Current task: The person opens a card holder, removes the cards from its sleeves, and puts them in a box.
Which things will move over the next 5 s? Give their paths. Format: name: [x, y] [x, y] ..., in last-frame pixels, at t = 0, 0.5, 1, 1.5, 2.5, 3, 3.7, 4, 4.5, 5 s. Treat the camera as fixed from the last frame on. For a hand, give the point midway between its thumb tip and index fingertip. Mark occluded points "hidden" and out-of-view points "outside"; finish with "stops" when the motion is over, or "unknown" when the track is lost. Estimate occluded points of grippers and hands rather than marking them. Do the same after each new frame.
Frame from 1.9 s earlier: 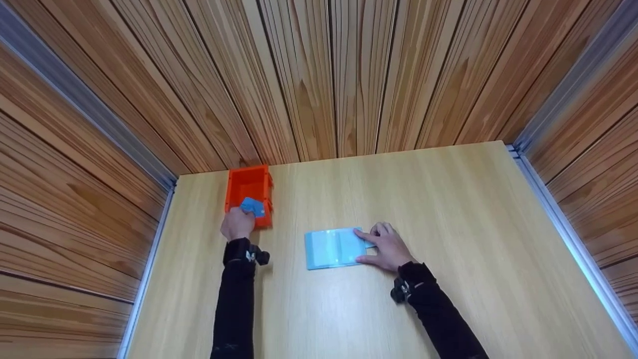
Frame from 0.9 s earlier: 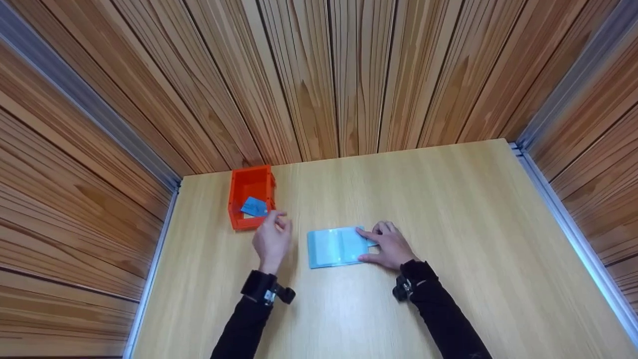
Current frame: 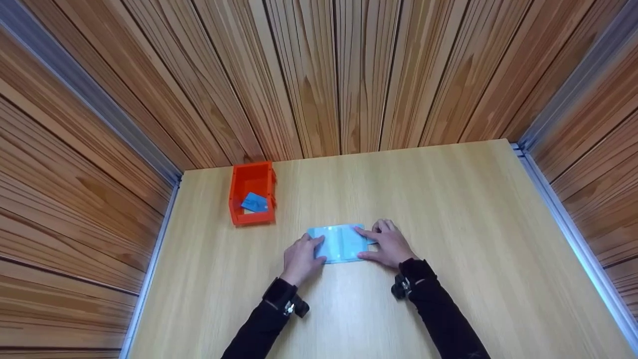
left hand: [330, 248] [329, 246] [322, 232] [328, 244] [334, 244] [343, 243] stops
right hand: [362, 242] [351, 242] [338, 242] [347, 246] [361, 242] stops

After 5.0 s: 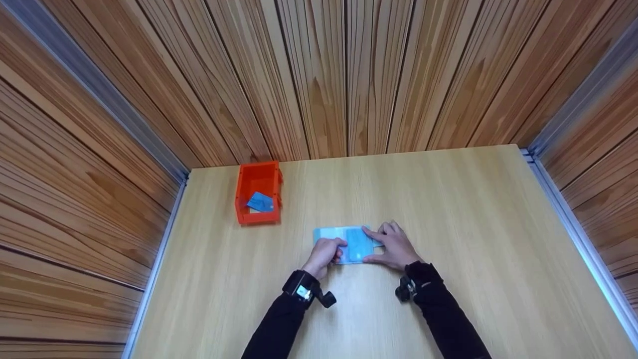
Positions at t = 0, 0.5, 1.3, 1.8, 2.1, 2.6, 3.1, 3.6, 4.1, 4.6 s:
blue card: [359, 244] [358, 244] [355, 245] [348, 245] [341, 244] [333, 244] [314, 217] [288, 188] [261, 180] [257, 187]
left hand: [350, 248] [353, 247] [350, 247] [343, 247] [336, 247] [327, 247] [309, 220] [285, 194] [260, 189] [257, 197]

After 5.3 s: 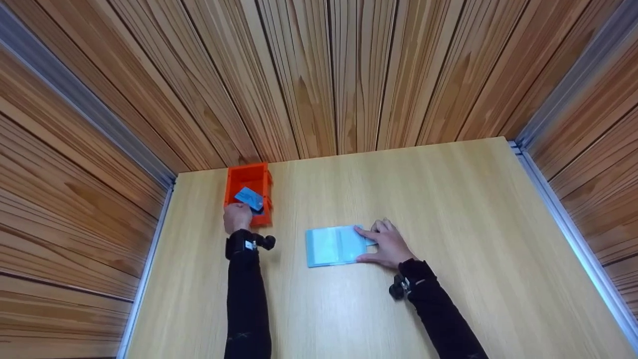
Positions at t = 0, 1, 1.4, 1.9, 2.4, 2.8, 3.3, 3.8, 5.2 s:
left hand: [250, 210] [261, 204] [317, 239] [329, 248] [329, 241] [334, 233] [330, 244] [323, 245] [346, 246]
right hand: [360, 245] [360, 245] [360, 245] [360, 244] [354, 245] [341, 235] [344, 245] [361, 242] [362, 242]

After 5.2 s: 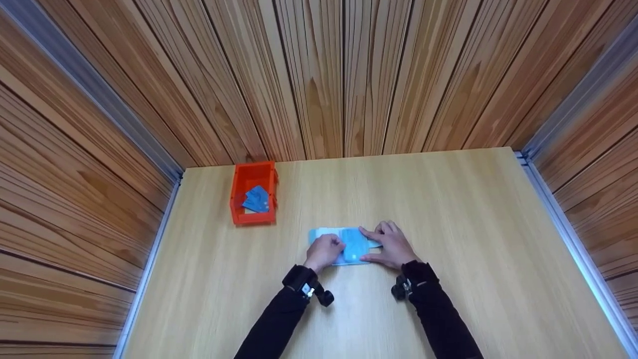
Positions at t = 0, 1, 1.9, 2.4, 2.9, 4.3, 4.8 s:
blue card: [353, 245] [328, 243] [300, 203] [259, 183] [250, 191] [258, 196] [258, 197]
left hand: [349, 248] [324, 245] [296, 208] [258, 192] [249, 201] [257, 211] [262, 206]

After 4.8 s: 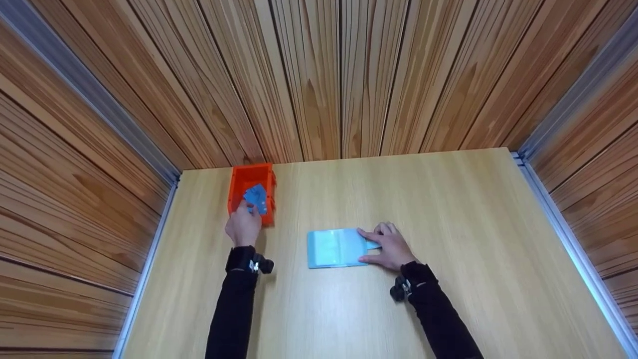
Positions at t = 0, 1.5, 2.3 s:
left hand: [260, 208] [325, 251] [316, 239]
right hand: [363, 246] [362, 247] [337, 242]

